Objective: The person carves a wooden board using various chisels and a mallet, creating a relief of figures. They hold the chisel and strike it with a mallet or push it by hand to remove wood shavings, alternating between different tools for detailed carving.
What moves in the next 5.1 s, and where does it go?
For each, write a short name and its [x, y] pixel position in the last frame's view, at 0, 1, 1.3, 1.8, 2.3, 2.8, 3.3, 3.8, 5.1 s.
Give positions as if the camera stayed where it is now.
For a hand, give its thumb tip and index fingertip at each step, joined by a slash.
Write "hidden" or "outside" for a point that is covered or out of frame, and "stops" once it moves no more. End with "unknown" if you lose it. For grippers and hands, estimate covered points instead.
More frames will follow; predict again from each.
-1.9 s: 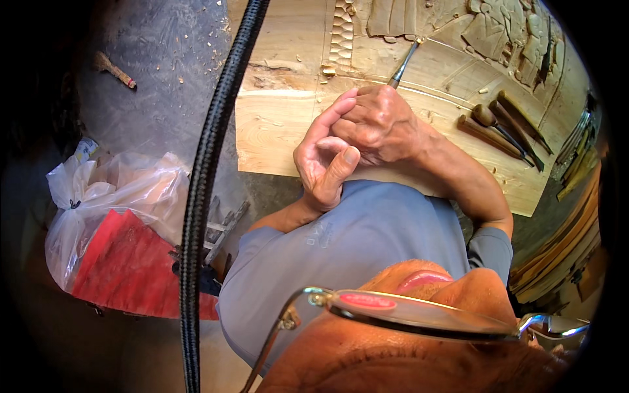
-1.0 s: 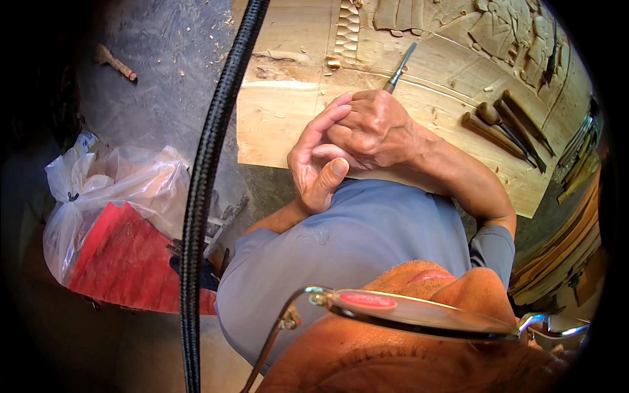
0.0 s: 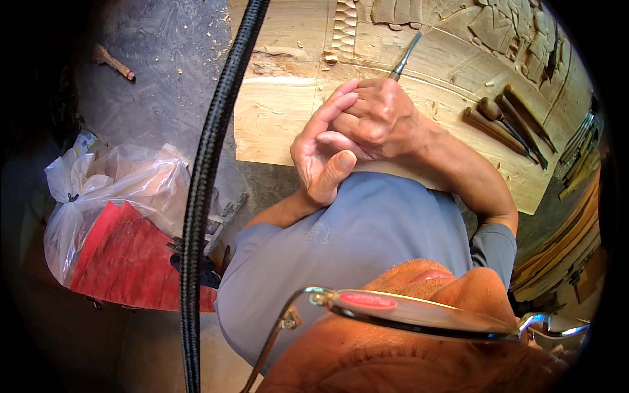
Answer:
left hand: [351, 162]/[350, 97] [353, 150]/[361, 112] [344, 151]/[345, 92] [348, 147]/[347, 90] [356, 140]/[352, 84] [345, 155]/[343, 92] [348, 146]/[344, 90] [351, 139]/[344, 88] [355, 133]/[345, 80]
right hand: [322, 141]/[351, 130] [327, 135]/[351, 126] [323, 137]/[348, 127] [323, 135]/[352, 125] [329, 127]/[355, 119] [322, 138]/[351, 129] [323, 136]/[351, 127] [324, 131]/[357, 128] [321, 123]/[354, 116]

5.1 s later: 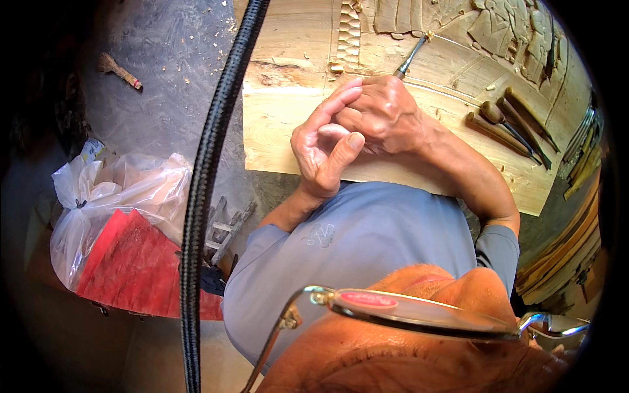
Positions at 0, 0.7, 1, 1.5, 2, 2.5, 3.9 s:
narrow steel chisel with wooden handle: [398, 77] [391, 88] [398, 81] [400, 79] [402, 85] [404, 87] [518, 103]
left hand: [361, 142]/[349, 90] [348, 183]/[345, 105] [366, 167]/[354, 98] [366, 170]/[359, 93] [338, 173]/[352, 99] [351, 188]/[362, 106] [439, 100]/[449, 89]
right hand: [327, 132]/[359, 125] [328, 155]/[349, 140] [329, 141]/[358, 129] [333, 138]/[361, 125] [334, 152]/[363, 135] [332, 151]/[363, 130] unknown

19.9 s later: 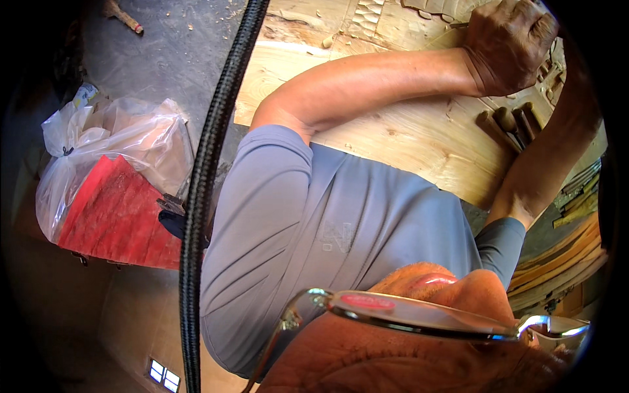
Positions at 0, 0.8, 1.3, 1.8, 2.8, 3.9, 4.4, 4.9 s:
narrow steel chisel with wooden handle: hidden hidden [559, 130] [485, 138] [490, 119] hidden hidden hidden
wide flat chisel with rounded wooden handle: [511, 129] [511, 129] [511, 129] [511, 129] [511, 129] [528, 132] [490, 112] [493, 96]

